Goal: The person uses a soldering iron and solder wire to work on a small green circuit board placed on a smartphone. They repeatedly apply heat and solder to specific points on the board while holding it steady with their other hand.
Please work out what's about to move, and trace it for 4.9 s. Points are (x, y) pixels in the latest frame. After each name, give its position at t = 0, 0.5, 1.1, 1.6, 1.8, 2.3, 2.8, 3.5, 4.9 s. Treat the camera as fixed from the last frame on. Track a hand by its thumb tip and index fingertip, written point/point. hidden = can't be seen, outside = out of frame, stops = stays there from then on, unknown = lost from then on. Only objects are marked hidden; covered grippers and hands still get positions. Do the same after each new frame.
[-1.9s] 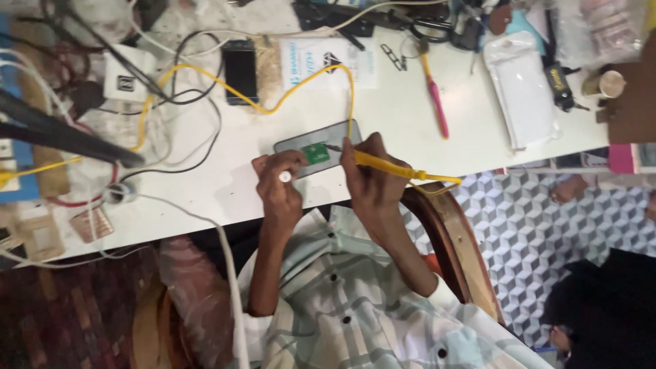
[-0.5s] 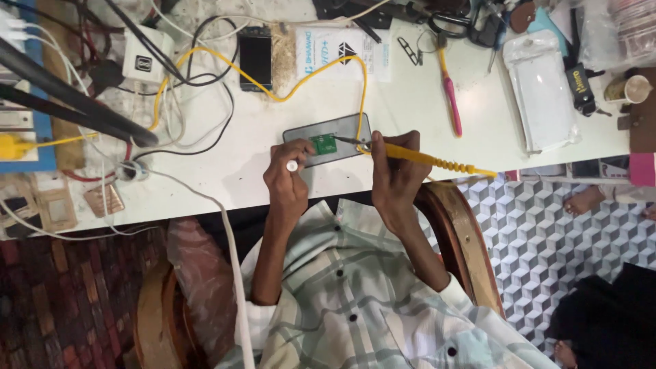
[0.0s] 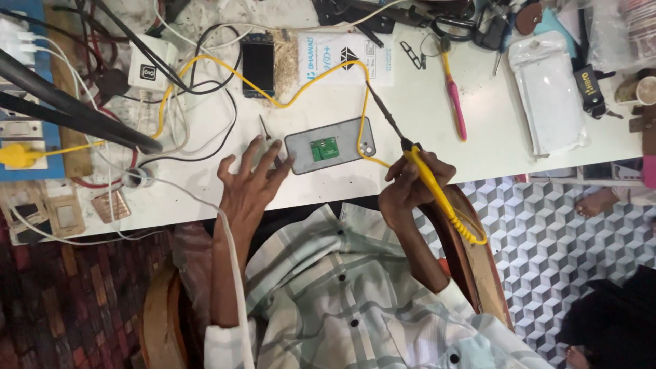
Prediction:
yellow soldering iron: (417, 161) (408, 163) (428, 156) (423, 154) (426, 155) (407, 159) (402, 162) (404, 162) (414, 169)
small screwdriver with white cap: (274, 151) (242, 163) (242, 163) (242, 163) (237, 162) (226, 161) (254, 183) (277, 165) (279, 164)
gray smartphone: (330, 146) (335, 149) (336, 147) (333, 149) (336, 150) (336, 150) (336, 150) (336, 150) (342, 154)
left hand: (268, 180)/(290, 158) (319, 164)/(317, 138) (301, 158)/(313, 149) (323, 165)/(307, 135) (272, 160)/(259, 141) (231, 162)/(225, 156) (261, 173)/(253, 166) (281, 151)/(284, 149) (293, 150)/(297, 141)
right hand: (414, 165)/(424, 158) (404, 158)/(413, 154) (422, 148)/(425, 148) (428, 146)/(424, 145) (431, 149)/(427, 148) (405, 149)/(406, 152) (397, 150)/(400, 157) (402, 150)/(404, 158) (414, 156)/(420, 153)

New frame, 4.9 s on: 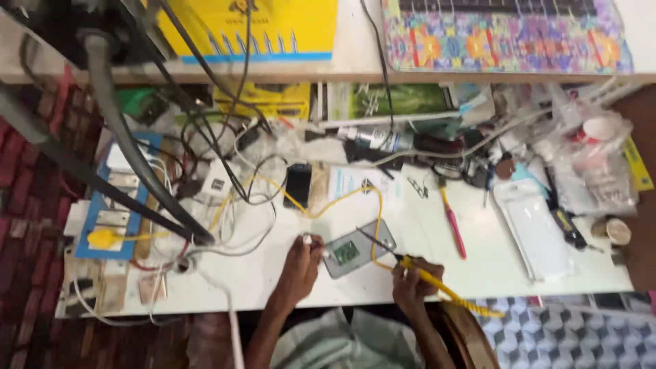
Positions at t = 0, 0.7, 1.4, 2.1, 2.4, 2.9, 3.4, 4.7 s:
yellow soldering iron: (418, 271) (423, 267) (423, 271) (415, 276) (408, 286) (427, 292) (429, 280) (416, 269)
small screwdriver with white cap: (316, 246) (318, 245) (321, 241) (333, 271) (339, 281) (339, 271) (321, 260) (323, 246)
left hand: (317, 241)/(321, 234) (317, 242)/(322, 239) (321, 240)/(327, 237) (333, 271)/(338, 267) (337, 285)/(343, 276) (327, 278)/(340, 262) (315, 261)/(319, 255) (324, 253)/(324, 258)
right hand: (418, 260)/(424, 257) (420, 259)/(425, 255) (425, 261)/(424, 266) (417, 266)/(418, 273) (404, 271)/(404, 282) (431, 287)/(434, 286) (435, 272)/(434, 273) (417, 259)/(411, 266)

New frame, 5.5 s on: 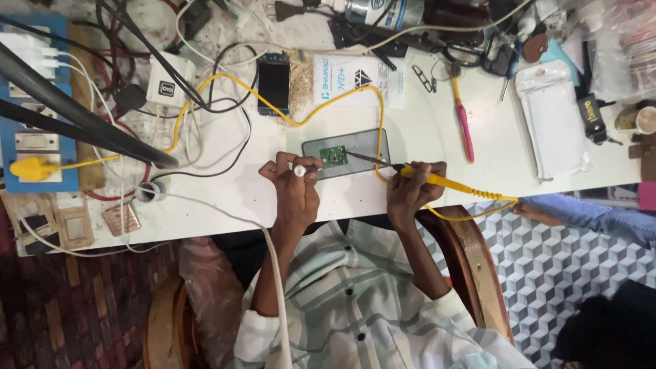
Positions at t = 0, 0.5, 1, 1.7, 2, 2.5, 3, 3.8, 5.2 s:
yellow soldering iron: (420, 174) (411, 169) (409, 157) (415, 160) (420, 168) (416, 170) (415, 177) (421, 174) (411, 172)
small screwdriver with white cap: (309, 168) (312, 171) (313, 171) (324, 179) (323, 180) (318, 174) (315, 169) stops
left hand: (312, 171)/(312, 172) (311, 175)/(317, 174) (315, 174)/(316, 172) (326, 178)/(329, 175) (325, 180)/(330, 177) (321, 179)/(325, 174) (315, 174)/(319, 174) (319, 177)/(323, 177) (315, 173)/(320, 175)
right hand: (428, 166)/(416, 170) (401, 152)/(401, 163) (388, 147)/(383, 143) (404, 142)/(399, 149) (426, 158)/(418, 164) (417, 158)/(414, 165) (417, 164)/(414, 173) (418, 161)/(415, 169) (387, 157)/(390, 162)

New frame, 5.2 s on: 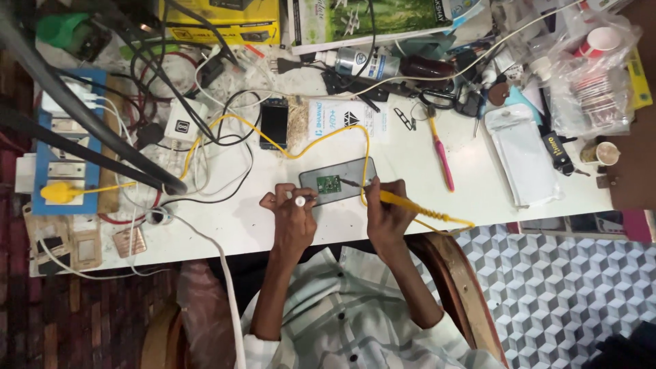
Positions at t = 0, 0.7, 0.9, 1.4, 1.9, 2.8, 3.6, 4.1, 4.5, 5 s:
yellow soldering iron: (392, 198) (383, 222) (399, 220) (405, 209) (402, 210) (403, 204) (397, 189) (392, 186) (399, 201) (398, 203)
small screwdriver with white cap: (309, 198) (308, 203) (304, 201) (305, 204) (307, 204) (315, 206) (325, 220) (328, 229) (306, 205) (313, 210)
left hand: (308, 203)/(312, 205) (308, 208)/(313, 203) (306, 202)/(311, 197) (307, 206)/(312, 205) (311, 209)/(313, 205) (313, 210)/(320, 203) (321, 227)/(331, 218) (324, 234)/(333, 229) (306, 225)/(322, 214) (318, 221)/(323, 209)
right hand: (370, 184)/(374, 190) (368, 205)/(373, 213) (391, 201)/(391, 208) (407, 197)/(403, 204) (403, 194)/(400, 202) (404, 192)/(402, 199) (393, 176)/(392, 187) (378, 173)/(380, 188) (392, 184)/(391, 197) (393, 200)/(398, 193)

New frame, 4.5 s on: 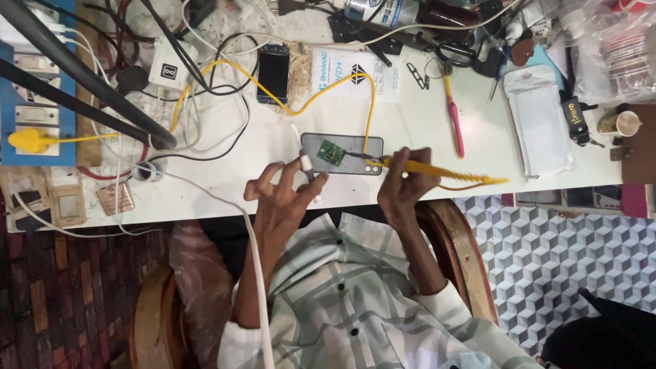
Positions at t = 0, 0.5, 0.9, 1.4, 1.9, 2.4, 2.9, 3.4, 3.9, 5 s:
yellow soldering iron: (410, 166) (407, 168) (407, 165) (413, 165) (414, 166) (418, 177) (449, 165) (548, 172) (500, 179) (423, 178)
small screwdriver with white cap: (306, 166) (314, 172) (317, 173) (313, 169) (320, 157) (281, 171) (279, 166) (276, 162) (274, 157) (304, 153)
left hand: (306, 188)/(325, 177) (319, 184)/(325, 171) (317, 188)/(326, 177) (316, 184)/(322, 172) (321, 171)/(329, 159) (279, 184)/(289, 164) (318, 174)/(310, 134) (300, 173)/(269, 142) (266, 178)/(257, 169) (297, 158)/(305, 150)
right hand: (404, 146)/(401, 161) (402, 164)/(408, 157) (397, 174)/(410, 156) (408, 169)/(417, 158) (410, 171)/(418, 157) (411, 178)/(417, 165) (463, 173)/(449, 159) (579, 183)/(557, 163) (519, 186)/(507, 174) (427, 169)/(415, 173)

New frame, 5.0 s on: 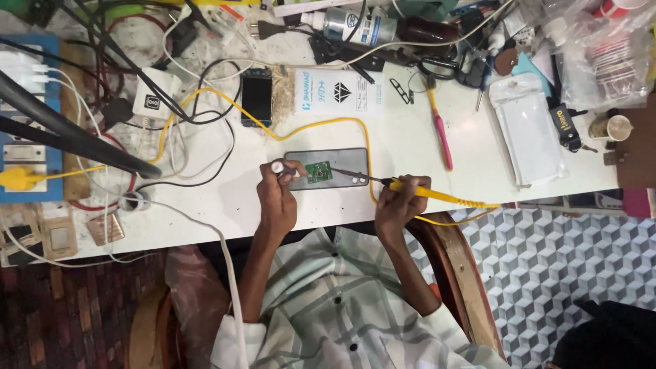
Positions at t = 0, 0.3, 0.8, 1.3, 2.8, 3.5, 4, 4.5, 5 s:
yellow soldering iron: (410, 189) (403, 194) (405, 198) (390, 190) (363, 179) (360, 177) (346, 178) (369, 165) (334, 170)
small screwdriver with white cap: (289, 170) (293, 168) (299, 177) (300, 172) (291, 185) (284, 175) (284, 180) (285, 177) (242, 183)
left hand: (282, 175)/(290, 167) (288, 176)/(295, 168) (296, 183)/(296, 180) (291, 186)/(295, 178) (289, 197)/(300, 181) (282, 184)/(276, 164) (285, 191)/(277, 160) (285, 187)/(283, 164) (240, 193)/(251, 179)
right hand: (414, 179)/(402, 184) (405, 186)/(399, 190) (408, 188)/(400, 194) (370, 177)/(369, 170) (338, 166)/(344, 172) (334, 172)/(339, 170) (321, 174)/(327, 172) (342, 160)/(349, 163) (307, 170)/(324, 170)

